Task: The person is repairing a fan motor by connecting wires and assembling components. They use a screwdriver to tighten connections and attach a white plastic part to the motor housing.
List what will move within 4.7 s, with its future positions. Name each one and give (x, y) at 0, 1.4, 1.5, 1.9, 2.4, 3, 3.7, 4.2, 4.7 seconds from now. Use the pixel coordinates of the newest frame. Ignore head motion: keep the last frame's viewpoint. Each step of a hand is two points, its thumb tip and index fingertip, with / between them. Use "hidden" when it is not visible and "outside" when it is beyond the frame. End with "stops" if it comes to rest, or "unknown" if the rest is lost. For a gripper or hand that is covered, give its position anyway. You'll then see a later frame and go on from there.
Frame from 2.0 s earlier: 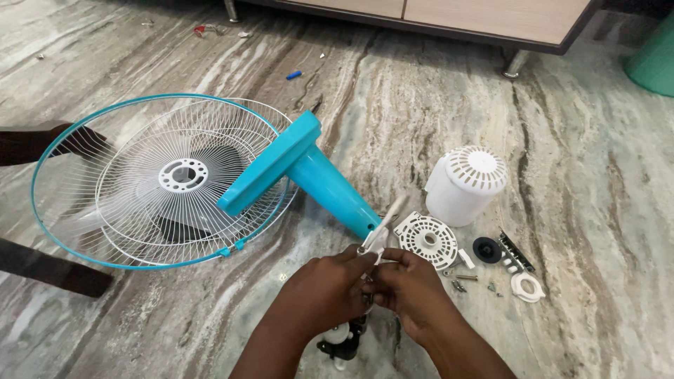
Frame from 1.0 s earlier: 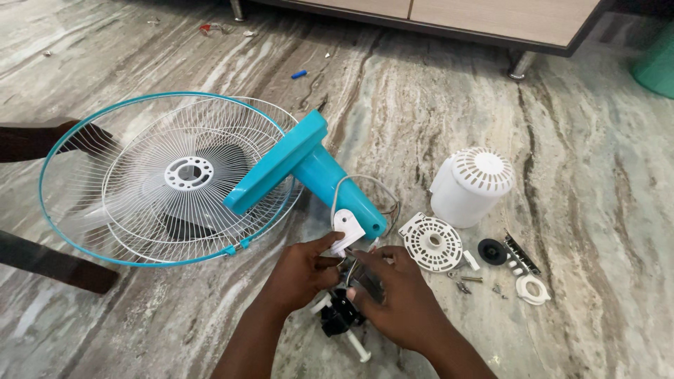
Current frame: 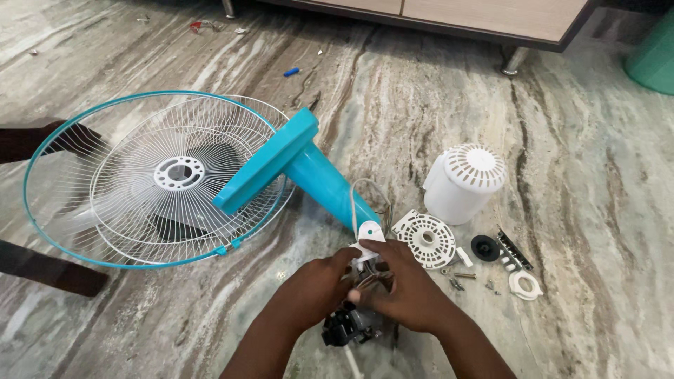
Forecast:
metal fan motor with white bracket and cord: (363, 311) (368, 324) (368, 327) (371, 334) (371, 328) (369, 323) (372, 326) (350, 302) (326, 280)
small silver screw: hidden hidden hidden hidden hidden hidden hidden (436, 273) (439, 293)
left hand: (351, 286)/(356, 254) (361, 293)/(363, 273) (361, 293)/(362, 278) (363, 299)/(369, 284) (365, 294)/(362, 275) (361, 285)/(358, 267) (363, 286)/(362, 259) (338, 273)/(341, 259) (305, 251)/(310, 235)
right hand: (355, 300)/(365, 243) (376, 280)/(370, 272) (378, 283)/(374, 273) (384, 290)/(379, 285) (383, 284)/(375, 273) (379, 283)/(384, 277) (374, 263)/(385, 249) (406, 276)/(415, 279) (413, 300)/(416, 295)

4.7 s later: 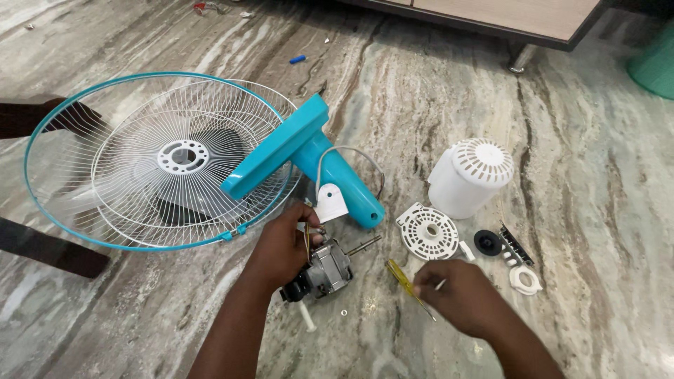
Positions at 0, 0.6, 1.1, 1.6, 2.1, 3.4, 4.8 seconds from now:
metal fan motor with white bracket and cord: (329, 268) (331, 274) (340, 284) (334, 280) (332, 279) (331, 273) (328, 275)
small silver screw: (440, 284) hidden hidden (409, 256) (392, 260) hidden hidden
left hand: (309, 240)/(314, 224) (315, 246)/(317, 231) (323, 261)/(330, 241) (312, 260)/(324, 238) (318, 259)/(325, 237) (312, 257)/(318, 234) (309, 253)/(314, 235)
right hand: (414, 291)/(417, 286) (354, 320)/(356, 317) (367, 269)/(370, 266) (389, 260)/(391, 259) (373, 269)/(379, 267) (335, 337)/(328, 323) (325, 346)/(319, 338)

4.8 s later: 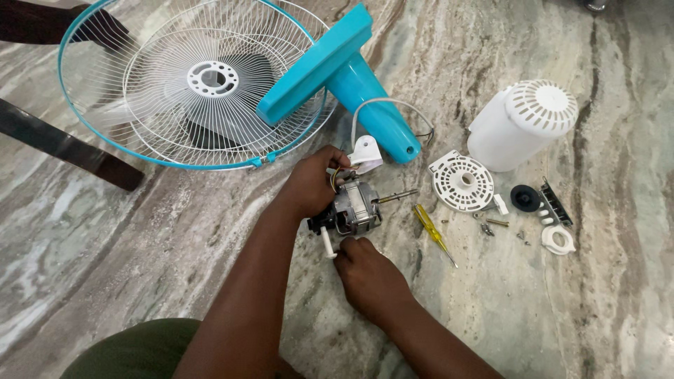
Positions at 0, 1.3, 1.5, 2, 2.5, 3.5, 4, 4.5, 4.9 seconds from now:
metal fan motor with white bracket and cord: (356, 207) (359, 209) (358, 208) (360, 219) (366, 232) (372, 229) stops
left hand: (338, 184)/(345, 166) (343, 185)/(348, 169) (343, 186)/(347, 169) (347, 194)/(355, 178) (353, 204)/(357, 189) (356, 204)/(365, 191) (363, 203)/(370, 190) (359, 204)/(368, 190) (353, 203)/(369, 187)
right hand: (348, 273)/(342, 265) (372, 260)/(369, 251) (366, 265)/(363, 255) (385, 226)/(384, 217) (388, 209)/(387, 199) (397, 200)/(391, 195) (390, 201)/(389, 198) (406, 193)/(401, 189) (410, 191)/(406, 188)

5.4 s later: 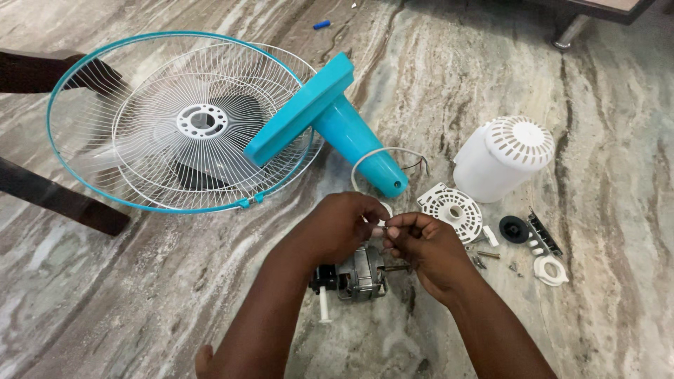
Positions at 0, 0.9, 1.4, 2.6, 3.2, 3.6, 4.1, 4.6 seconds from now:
left hand: (372, 227)/(380, 215) (387, 229)/(384, 225) (384, 228)/(380, 225) (385, 217)/(382, 212) (385, 221)/(380, 215) (385, 220)/(382, 218) (362, 229)/(366, 210) (360, 235)/(366, 217)
right hand: (393, 232)/(391, 225) (394, 227)/(398, 219) (394, 226)/(395, 217) (392, 224)/(395, 206) (387, 226)/(385, 214) (388, 224)/(386, 216) (390, 238)/(390, 230) (384, 244)/(379, 241)

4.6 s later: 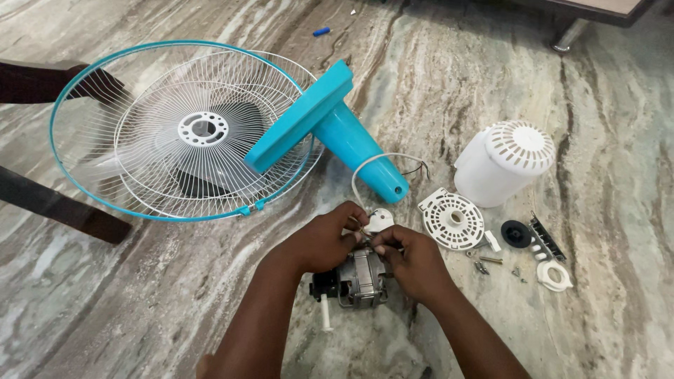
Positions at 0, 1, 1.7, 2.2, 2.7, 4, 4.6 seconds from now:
left hand: (357, 241)/(363, 224) (348, 251)/(364, 228) (352, 248)/(360, 236) (355, 247)/(364, 234) (351, 248)/(362, 238) (355, 251)/(364, 237) (357, 252)/(367, 237)

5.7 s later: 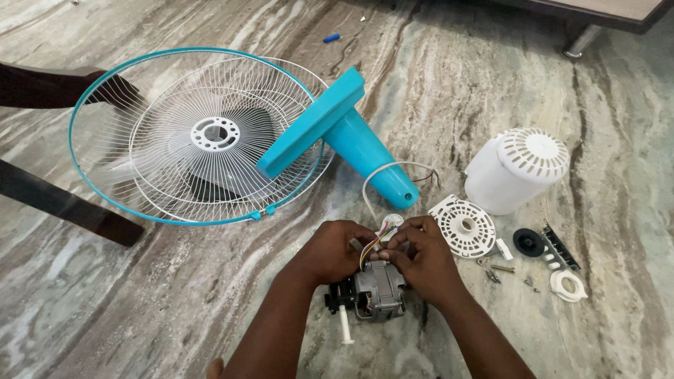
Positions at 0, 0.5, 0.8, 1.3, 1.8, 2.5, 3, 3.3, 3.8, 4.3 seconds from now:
yellow screwdriver: hidden hidden hidden hidden hidden (442, 278) (432, 237) (420, 258) (415, 263) (415, 263)
right hand: (383, 257)/(393, 250) (382, 255)/(394, 246) (383, 256)/(397, 246) (383, 256)/(401, 244) (398, 245)/(406, 236) (447, 290)/(447, 267) (436, 238)/(444, 221) (412, 262)/(418, 258) (412, 268)/(410, 265) (412, 266)/(410, 259)

